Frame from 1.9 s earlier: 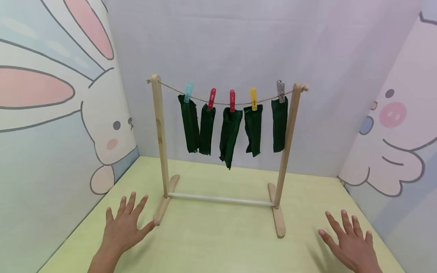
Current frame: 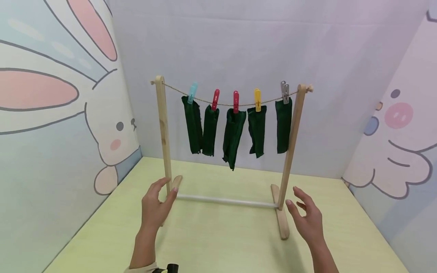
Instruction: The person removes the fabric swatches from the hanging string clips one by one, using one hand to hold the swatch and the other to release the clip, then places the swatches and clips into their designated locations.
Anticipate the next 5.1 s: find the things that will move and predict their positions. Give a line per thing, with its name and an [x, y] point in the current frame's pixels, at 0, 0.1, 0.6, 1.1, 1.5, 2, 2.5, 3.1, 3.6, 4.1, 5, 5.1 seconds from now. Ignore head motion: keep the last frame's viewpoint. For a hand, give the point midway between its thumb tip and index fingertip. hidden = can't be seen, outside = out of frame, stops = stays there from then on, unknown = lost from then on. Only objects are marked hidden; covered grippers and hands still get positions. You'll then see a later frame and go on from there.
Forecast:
left hand: [171, 187] [171, 185] [177, 178] [180, 168] [180, 157] [177, 148] [184, 141] [190, 136] [190, 138] [189, 143] stops
right hand: [294, 198] [292, 196] [275, 187] [261, 175] [250, 163] [243, 148] [235, 134] [229, 116] [219, 99] [204, 81] [192, 87] [192, 88]

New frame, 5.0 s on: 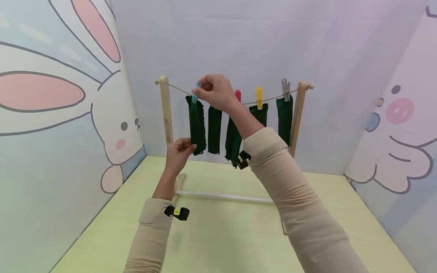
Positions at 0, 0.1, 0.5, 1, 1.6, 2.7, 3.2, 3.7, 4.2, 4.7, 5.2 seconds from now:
dark green fabric swatch: [197, 126] [197, 125] [198, 127] [198, 146] [193, 160] [188, 175] [187, 182] [186, 192] [185, 195] [182, 200] [177, 208]
light blue clothespin: [195, 95] [196, 94] [200, 97] [205, 85] [220, 104] [235, 145] [242, 162] [246, 176] [251, 184] [258, 189] [263, 192]
left hand: [194, 144] [193, 144] [191, 143] [192, 147] [187, 155] [183, 172] [181, 178] [181, 189] [179, 194] [177, 200] [171, 209]
right hand: [195, 87] [195, 87] [199, 87] [206, 76] [223, 101] [238, 143] [246, 160] [253, 175] [257, 188] [264, 194] [270, 197]

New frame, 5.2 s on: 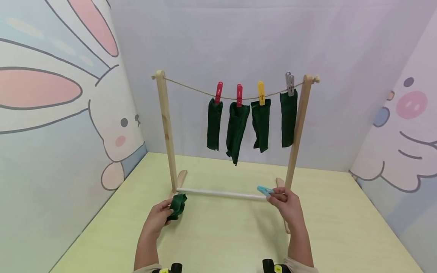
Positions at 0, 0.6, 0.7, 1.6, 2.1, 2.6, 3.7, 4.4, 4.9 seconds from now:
dark green fabric swatch: [178, 206] [178, 213] [179, 213] [167, 220] [170, 222] [169, 224] [170, 227] stops
light blue clothespin: [266, 191] [269, 199] [270, 200] [288, 204] [299, 211] [299, 213] stops
left hand: [171, 207] [173, 214] [174, 213] [163, 231] [165, 232] [163, 237] [168, 209] [177, 194] [188, 184]
right hand: [272, 196] [277, 203] [277, 204] [299, 208] [309, 217] [310, 219] [308, 202] [296, 189] [283, 176]

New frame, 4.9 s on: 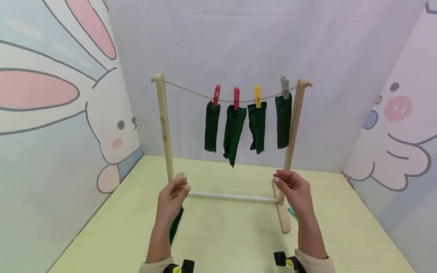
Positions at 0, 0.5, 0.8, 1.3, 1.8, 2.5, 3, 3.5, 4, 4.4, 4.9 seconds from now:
left hand: [186, 185] [195, 174] [199, 168] [202, 154] [204, 146] [205, 138] [207, 136] [207, 140] [206, 145] stops
right hand: [279, 177] [269, 162] [266, 154] [260, 142] [254, 130] [241, 113] [231, 103] [222, 95] [215, 90] [216, 90] [215, 94]

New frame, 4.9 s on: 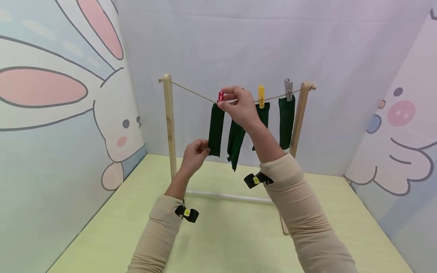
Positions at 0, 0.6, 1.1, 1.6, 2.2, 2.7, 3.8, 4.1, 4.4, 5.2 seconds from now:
dark green fabric swatch: [216, 130] [215, 130] [223, 138] [216, 168] [215, 168] [212, 171] [205, 177] [204, 179] [204, 181] [200, 190]
red clothespin: [221, 99] [222, 100] [223, 98] [226, 93] [232, 89] [239, 91] [258, 118] [262, 126] [265, 133] [270, 151]
left hand: [210, 148] [210, 149] [211, 151] [212, 159] [211, 163] [207, 164] [201, 171] [201, 176] [200, 178] [197, 189]
right hand: [220, 95] [222, 95] [225, 92] [229, 87] [236, 81] [243, 84] [265, 111] [268, 121] [270, 129] [276, 148]

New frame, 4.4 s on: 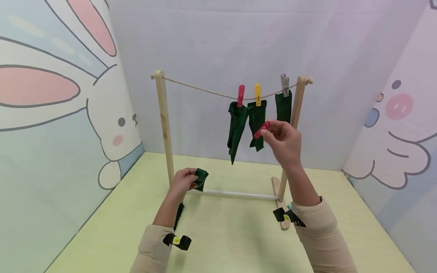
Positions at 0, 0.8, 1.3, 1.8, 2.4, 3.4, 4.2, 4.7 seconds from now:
dark green fabric swatch: [201, 179] [198, 188] [196, 194] [194, 200] [192, 207] [190, 214] [188, 220] [188, 221]
red clothespin: [262, 130] [266, 148] [269, 161] [277, 171] [289, 180] [302, 192] [306, 204] [304, 204]
left hand: [197, 176] [194, 187] [193, 195] [187, 203] [186, 211] [181, 224] [179, 236] [178, 238]
right hand: [267, 126] [273, 145] [275, 158] [284, 168] [298, 179] [311, 193] [316, 208] [314, 211]

